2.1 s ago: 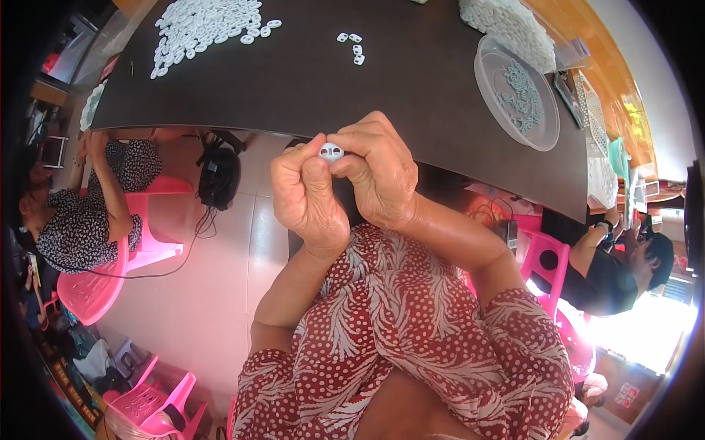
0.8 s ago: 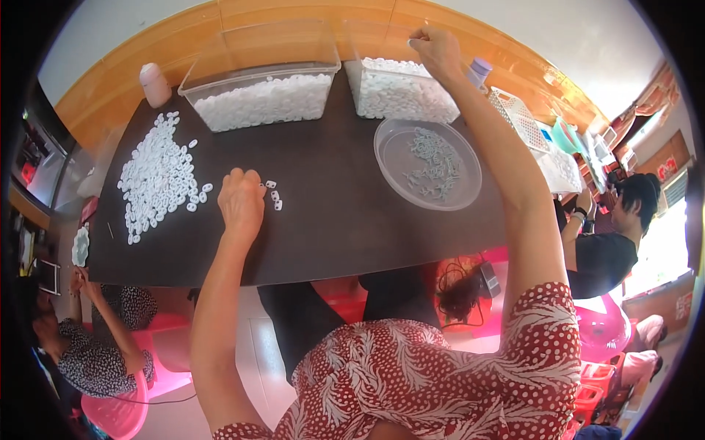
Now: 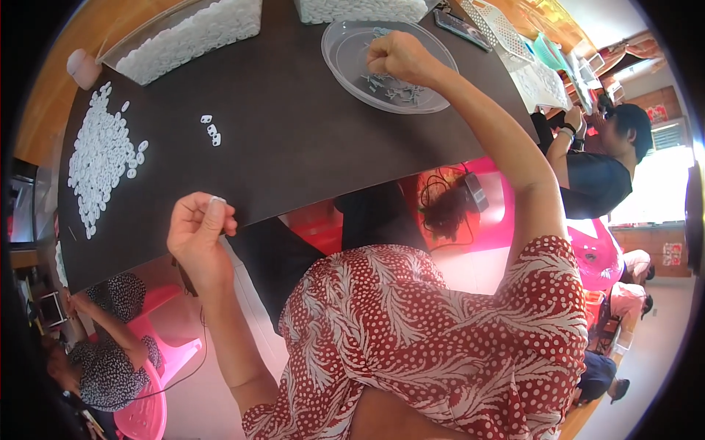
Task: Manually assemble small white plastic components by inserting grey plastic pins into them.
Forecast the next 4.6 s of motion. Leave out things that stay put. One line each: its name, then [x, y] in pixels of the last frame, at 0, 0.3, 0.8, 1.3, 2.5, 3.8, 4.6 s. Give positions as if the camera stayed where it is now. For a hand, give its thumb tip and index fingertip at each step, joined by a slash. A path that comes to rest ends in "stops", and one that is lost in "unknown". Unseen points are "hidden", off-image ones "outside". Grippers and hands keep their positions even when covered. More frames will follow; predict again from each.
small white two-hole insert: [217, 200] [235, 206] [237, 202] [238, 211] [231, 225] [219, 229] [187, 237]
small grey pin: hidden hidden hidden hidden [244, 215] [228, 222] [197, 225]
left hand: [216, 198]/[212, 200] [235, 205]/[229, 204] [230, 200]/[235, 198] [225, 206]/[232, 195] [233, 224]/[232, 211] [222, 228]/[222, 217] [191, 235]/[192, 225]
right hand: [374, 68]/[374, 63] [367, 76]/[372, 74] [369, 61]/[375, 57] [296, 140]/[289, 135] [252, 209]/[246, 199] [230, 219]/[228, 211] [192, 208]/[193, 205]

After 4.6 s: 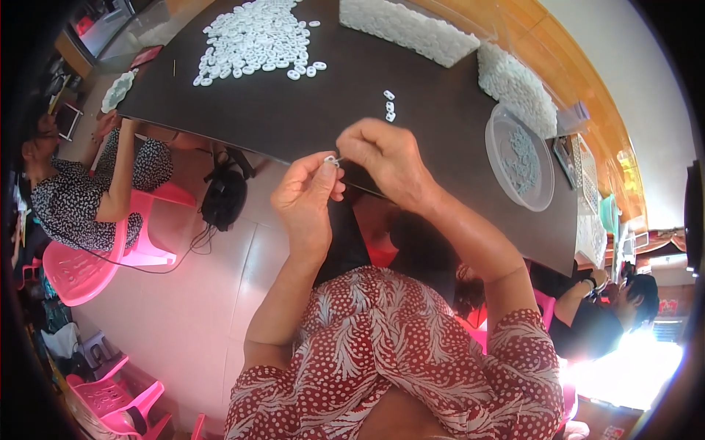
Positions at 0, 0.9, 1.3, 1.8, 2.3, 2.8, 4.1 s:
small white two-hole insert: [331, 161] [320, 162] [340, 149] [351, 156] [355, 163] [357, 168] [363, 173]
white oval plastic shell: [319, 66] [337, 92] [352, 151] [369, 153] [369, 154] [365, 158] [365, 167]
small grey pin: [339, 159] [329, 159] [347, 150] [360, 154] [362, 160] [362, 165] hidden
left hand: [330, 163]/[333, 156] [317, 163]/[323, 156] [337, 149]/[341, 145] [345, 155]/[348, 151] [355, 165]/[350, 155] [358, 168]/[355, 159] [365, 174]/[360, 154]
right hand: [349, 144]/[347, 143] [340, 90]/[340, 84] [353, 136]/[348, 147] [373, 152]/[365, 148] [378, 150]/[370, 146] [373, 154]/[368, 151] [376, 165]/[371, 162]

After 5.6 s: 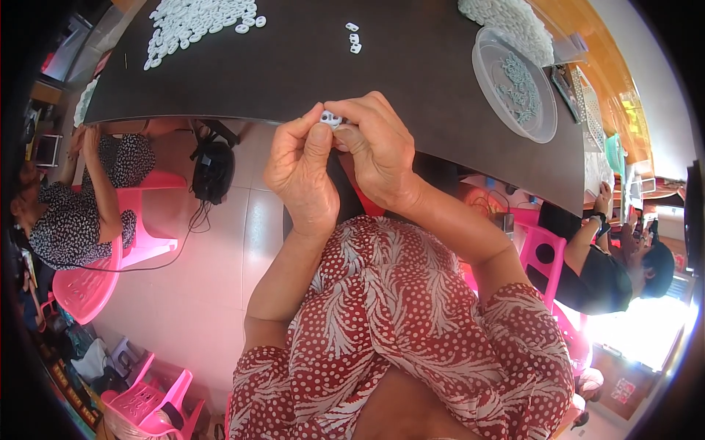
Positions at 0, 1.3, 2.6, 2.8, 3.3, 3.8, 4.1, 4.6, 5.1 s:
small white two-hole insert: [355, 48] [355, 48] [356, 45] hidden hidden hidden hidden hidden [346, 101]
left hand: [319, 128]/[317, 111] [311, 134]/[317, 120] [344, 56]/[349, 51] [336, 61]/[345, 57] [328, 70]/[331, 65] [325, 80]/[324, 76] [323, 81]/[322, 77] [318, 79]/[313, 82] [334, 88]/[329, 90]
right hand: [338, 132]/[336, 108] [334, 128]/[332, 112] outside [521, 9]/[519, 1] [495, 85]/[497, 82] [497, 91]/[493, 84] [500, 81]/[497, 75] [495, 73]/[486, 65] [493, 71]/[486, 64]

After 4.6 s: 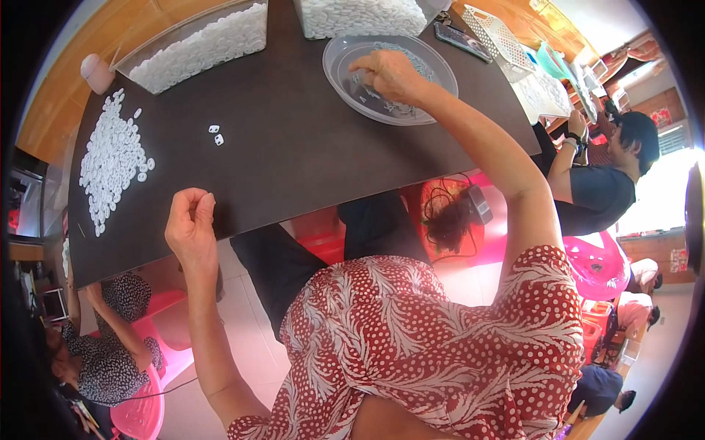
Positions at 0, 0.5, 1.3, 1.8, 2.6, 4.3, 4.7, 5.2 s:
small white two-hole insert: hidden [226, 209] [237, 201] [224, 216] [218, 229] [195, 239] [178, 243] [157, 253]
small grey pin: hidden hidden [342, 82] [239, 198] [235, 215] [217, 220] [196, 225] [175, 233]
left hand: [207, 194]/[206, 198] [218, 199]/[218, 201] [232, 196]/[235, 186] [230, 209]/[232, 204] [229, 218]/[230, 213] [211, 228]/[208, 220] [195, 233]/[191, 226] [171, 244]/[170, 236]
right hand: [367, 75]/[356, 72] [366, 73]/[357, 71] [348, 84]/[346, 76] [244, 200]/[241, 190] [239, 212]/[236, 201] [217, 215]/[222, 211] [199, 219]/[205, 217] [160, 151]/[164, 144]

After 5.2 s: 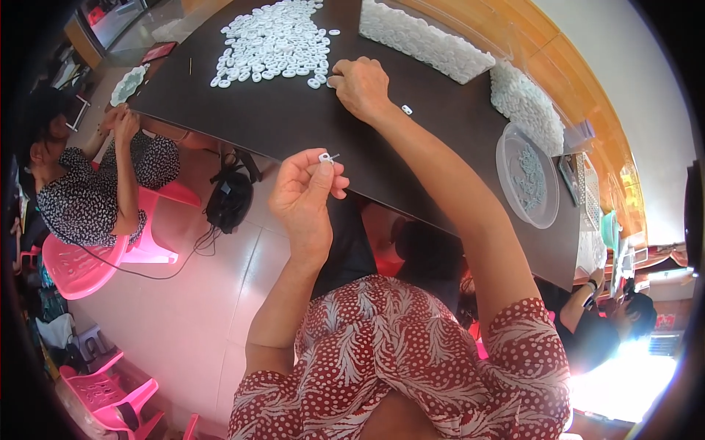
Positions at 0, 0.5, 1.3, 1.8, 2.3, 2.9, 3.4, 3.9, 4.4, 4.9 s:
small white two-hole insert: [325, 158] [327, 159] [333, 161] [356, 167] [363, 171] [363, 173] [366, 179] [371, 183] stops
white oval plastic shell: [331, 82] [352, 113] [358, 131] [374, 157] [378, 162] [371, 167] [371, 173] [375, 177] stops
small grey pin: [335, 156] [336, 156] [342, 159] [364, 164] [371, 168] hidden hidden hidden hidden hidden
left hand: [324, 161]/[324, 154] [326, 162]/[324, 153] [335, 164]/[332, 150] [357, 169]/[355, 158] [365, 174]/[362, 163] [367, 177]/[364, 164] [369, 182]/[370, 166] [372, 187]/[368, 165] [375, 187]/[371, 167] [370, 181]/[371, 165]
right hand: [335, 79]/[341, 77] [357, 115]/[357, 108] [359, 131]/[365, 126] [379, 153]/[373, 148] [383, 162]/[377, 154] [380, 165]/[375, 161] [382, 171]/[377, 169] [386, 174]/[380, 172] [388, 176]/[381, 174] [382, 196]/[379, 175]

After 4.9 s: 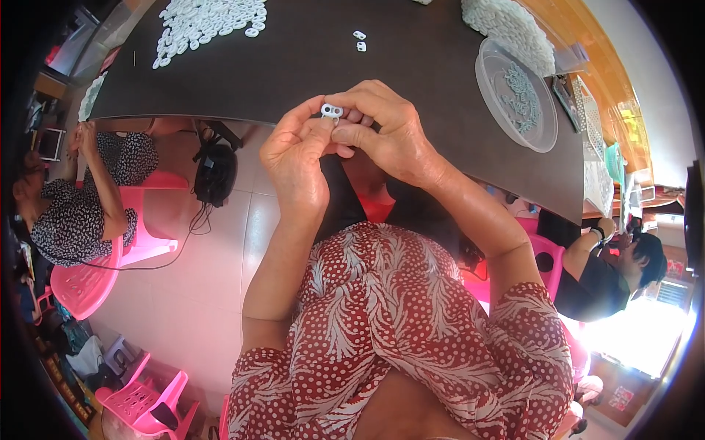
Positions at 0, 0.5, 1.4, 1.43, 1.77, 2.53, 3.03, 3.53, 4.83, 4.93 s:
small white two-hole insert: [332, 120] [337, 123] [340, 128] [340, 128] [340, 131] [338, 139] [340, 137] [377, 97] hidden hidden
white oval plastic shell: [332, 110] [337, 117] [340, 119] [340, 119] [340, 124] [338, 131] [341, 133] [378, 94] hidden hidden
left hand: [323, 118]/[324, 100] [327, 117]/[330, 108] [329, 124]/[331, 107] [328, 124]/[331, 108] [323, 129]/[326, 113] [317, 139]/[326, 123] [323, 137]/[330, 127] [346, 96]/[351, 80] [347, 64]/[340, 58] [350, 69]/[343, 64]
right hand: [341, 132]/[333, 108] [345, 130]/[339, 107] [345, 138]/[346, 115] [345, 139]/[346, 116] [341, 141]/[346, 118] [335, 146]/[347, 124] [337, 144]/[350, 126] [387, 96]/[392, 88] [488, 83]/[492, 81] [485, 83]/[488, 82]

